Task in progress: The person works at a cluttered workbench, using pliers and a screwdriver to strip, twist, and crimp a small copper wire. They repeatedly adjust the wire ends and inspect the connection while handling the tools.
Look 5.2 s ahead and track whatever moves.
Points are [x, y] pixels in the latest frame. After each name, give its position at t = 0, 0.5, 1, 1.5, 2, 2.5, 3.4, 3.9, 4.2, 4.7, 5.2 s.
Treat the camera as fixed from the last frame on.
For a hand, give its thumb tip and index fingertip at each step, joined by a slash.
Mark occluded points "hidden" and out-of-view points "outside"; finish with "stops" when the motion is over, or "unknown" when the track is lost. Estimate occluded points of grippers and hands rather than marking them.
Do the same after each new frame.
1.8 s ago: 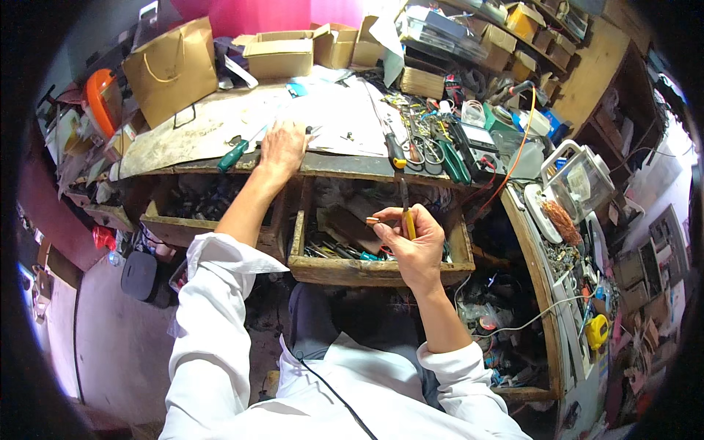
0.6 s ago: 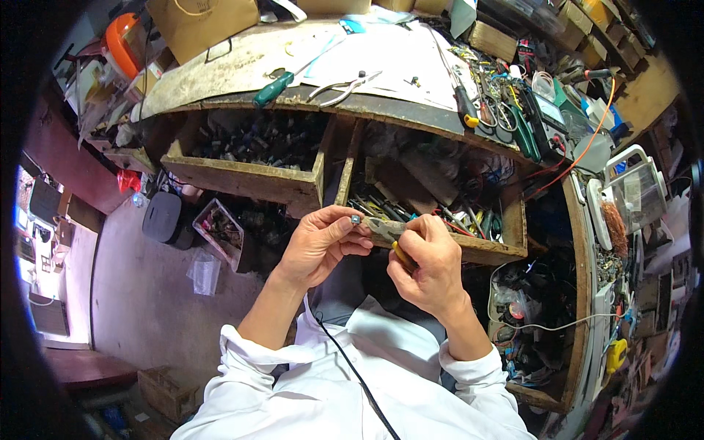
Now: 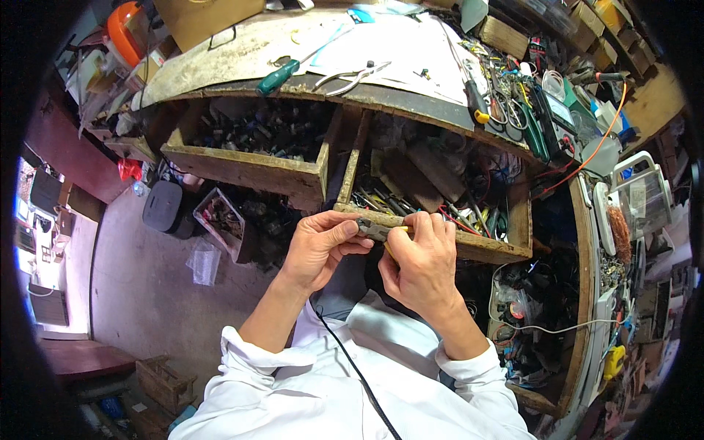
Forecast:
yellow-handled cutting pliers: [386, 235] [381, 246] [374, 247] [369, 244] [365, 224] [372, 220] [422, 201] [432, 197] stops
small copper wire coil: [361, 225] [360, 233] [349, 229] [336, 230] [340, 238] [337, 240] [387, 224] [396, 220] stops
left hand: [349, 221]/[359, 215] [349, 233]/[359, 224] [336, 228]/[347, 219] [324, 233]/[334, 221] [319, 235]/[335, 232] [320, 235]/[340, 236] [313, 212]/[356, 223] [341, 247]/[352, 224] [326, 241]/[340, 229] [290, 231]/[325, 230] [319, 254]/[328, 228]
right hand: [395, 252]/[403, 249] [385, 261]/[398, 260] [377, 261]/[391, 259] [369, 256]/[384, 255] [351, 237]/[357, 239] [349, 237]/[353, 231] [394, 219]/[404, 210] [405, 214]/[418, 208] [404, 214]/[418, 208] [406, 216]/[416, 208] [408, 219]/[418, 210]

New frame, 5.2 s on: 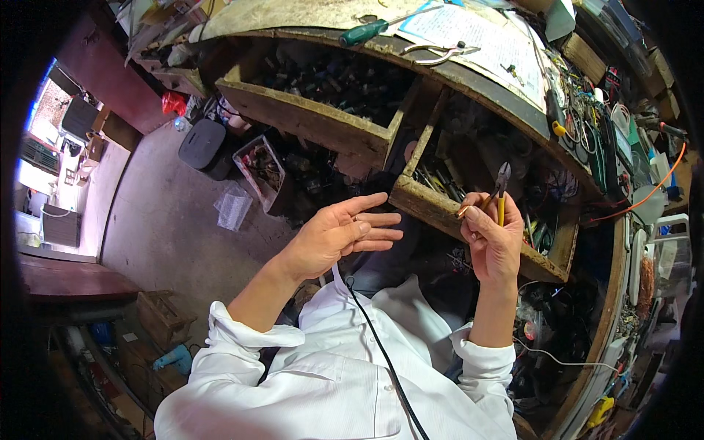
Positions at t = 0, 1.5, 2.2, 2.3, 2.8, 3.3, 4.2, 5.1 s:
yellow-handled cutting pliers: [499, 196] [544, 190] [502, 193] [499, 194] [475, 208] [468, 208] [451, 214] [425, 233]
small copper wire coil: [462, 211] [512, 188] [456, 193] [448, 194] [431, 201] [430, 218] [414, 210] [405, 212]
left hand: [371, 221]/[384, 196] [502, 163]/[503, 165] [446, 198]/[451, 185] [437, 196]/[445, 185] [422, 204]/[432, 193] [420, 217]/[427, 210] [404, 210]/[414, 200] [395, 212]/[405, 202]
right hand: [473, 208]/[483, 202] [518, 187]/[523, 194] [472, 193]/[476, 199] [466, 198]/[473, 201] [440, 214]/[449, 207] [440, 215]/[449, 220] [435, 223]/[448, 229] [424, 247]/[437, 250]

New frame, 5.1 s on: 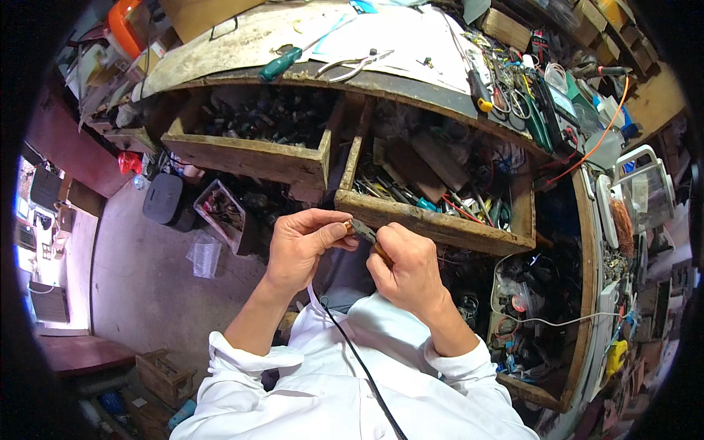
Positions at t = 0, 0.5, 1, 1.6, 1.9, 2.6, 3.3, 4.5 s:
yellow-handled cutting pliers: [373, 240] [382, 238] [377, 221] [382, 217] [383, 215] [397, 213] [384, 212] [382, 222]
left hand: [339, 227]/[347, 216] [337, 223]/[345, 212] [344, 233]/[347, 219] [343, 234]/[346, 219] [339, 233]/[345, 218] [336, 229]/[342, 218] [332, 229]/[341, 224] [337, 241]/[336, 221]
right hand: [375, 253]/[389, 254] [377, 249]/[393, 249] [358, 231]/[368, 227] [360, 230]/[369, 228] [359, 227]/[369, 226] [367, 225]/[376, 223] [359, 228]/[367, 226] [354, 236]/[363, 232]

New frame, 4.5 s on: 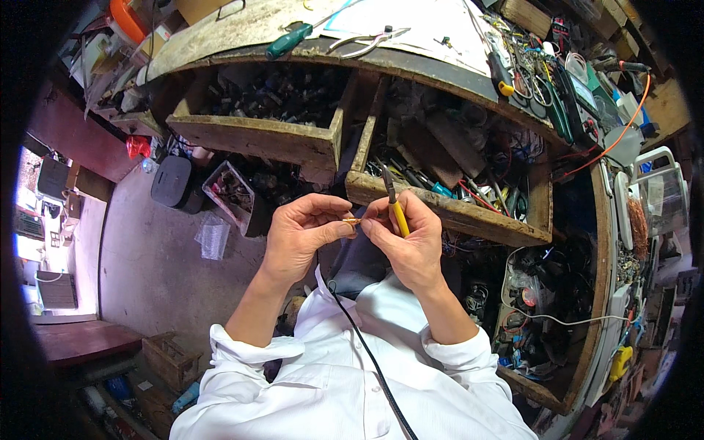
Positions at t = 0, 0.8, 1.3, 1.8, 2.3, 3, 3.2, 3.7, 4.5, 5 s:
yellow-handled cutting pliers: [395, 207] [399, 206] [427, 204] [462, 69] stops
small copper wire coil: [352, 221] [352, 217] [349, 208] [342, 197] [333, 180] [339, 198] [337, 201] [333, 201] [333, 208] [333, 212]
left hand: [346, 226]/[345, 204] [344, 226]/[343, 206] [323, 216]/[324, 201] [320, 200]/[319, 186] [327, 189]/[323, 163] [325, 207]/[328, 193] [324, 210]/[326, 197] [320, 217]/[319, 201] [324, 217]/[321, 196] [324, 222]/[320, 200]
right hand: [364, 221]/[374, 217] [375, 217]/[378, 217] [407, 201]/[410, 204] [459, 80]/[474, 82] [344, 189]/[347, 176] [350, 198]/[346, 192] [347, 202]/[347, 197] [357, 204]/[358, 188] [352, 213]/[353, 203] [349, 209]/[354, 206]

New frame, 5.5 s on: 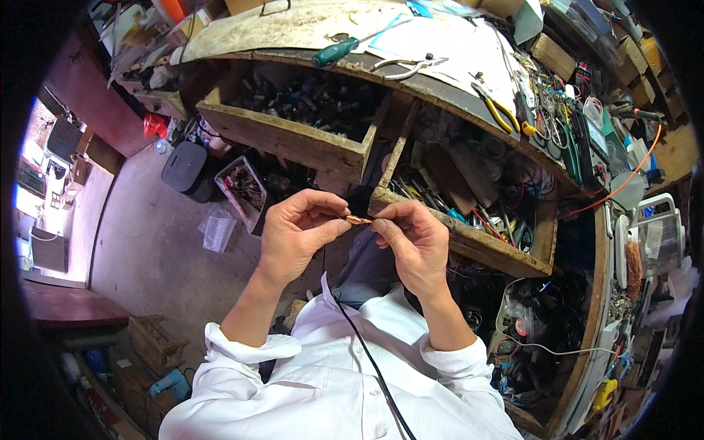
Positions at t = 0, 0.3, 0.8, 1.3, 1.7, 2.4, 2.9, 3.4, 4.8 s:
small copper wire coil: [356, 220] [354, 214] [347, 212] [359, 225] [365, 227] [357, 226] [358, 223] [361, 226] [372, 231]
left hand: [344, 227]/[343, 204] [336, 219]/[330, 199] [327, 217]/[320, 196] [358, 237]/[360, 200] [354, 235]/[354, 198] [346, 233]/[349, 213] [344, 231]/[346, 217] [349, 235]/[352, 214] [375, 243]/[368, 217]
right hand: [377, 224]/[379, 218] [409, 217]/[411, 207] [456, 219]/[456, 209] [373, 235]/[380, 226] [382, 219]/[383, 222] [373, 229]/[380, 223] [398, 221]/[402, 216] [375, 230]/[383, 223] [380, 238]/[374, 231]

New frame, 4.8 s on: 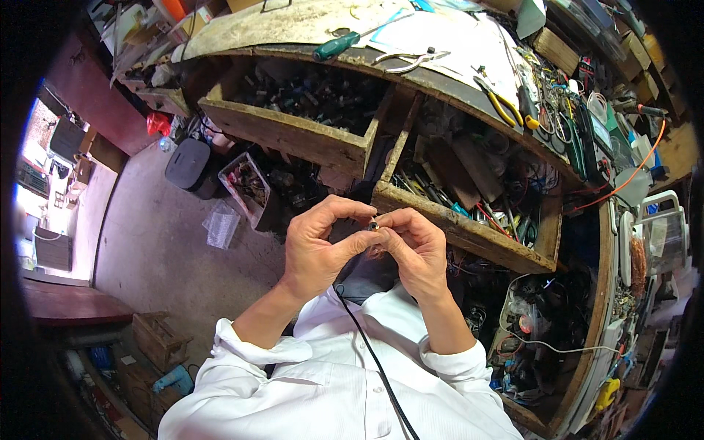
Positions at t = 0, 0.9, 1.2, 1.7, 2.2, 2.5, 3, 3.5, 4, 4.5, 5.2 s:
small copper wire coil: [374, 225] [372, 228] [371, 226] [368, 243] [342, 256] [329, 251] [316, 180] [322, 174] [342, 175] [353, 190] [363, 199]
silver needle-nose pliers: [411, 60] [411, 60] [411, 60] [411, 60] [411, 60] [411, 60] [405, 59] [443, 29] [375, 194] [368, 203] [375, 213]
left hand: [377, 237]/[370, 211] [364, 236]/[366, 227] [366, 236]/[367, 225] [364, 226]/[368, 218] [342, 246]/[344, 238] [330, 243]/[334, 232] [314, 171]/[314, 163] [321, 172]/[321, 161] [342, 176]/[342, 167] [343, 196]/[346, 186] [349, 207]/[352, 197]
right hand: [383, 232]/[377, 225] [379, 236]/[381, 226] [376, 230]/[379, 221] [379, 210]/[390, 206] [429, 51]/[438, 49] [440, 47]/[445, 45] [422, 62]/[430, 73] [461, 42]/[447, 48] [387, 233]/[387, 225] [385, 238]/[396, 225] [391, 244]/[400, 236]

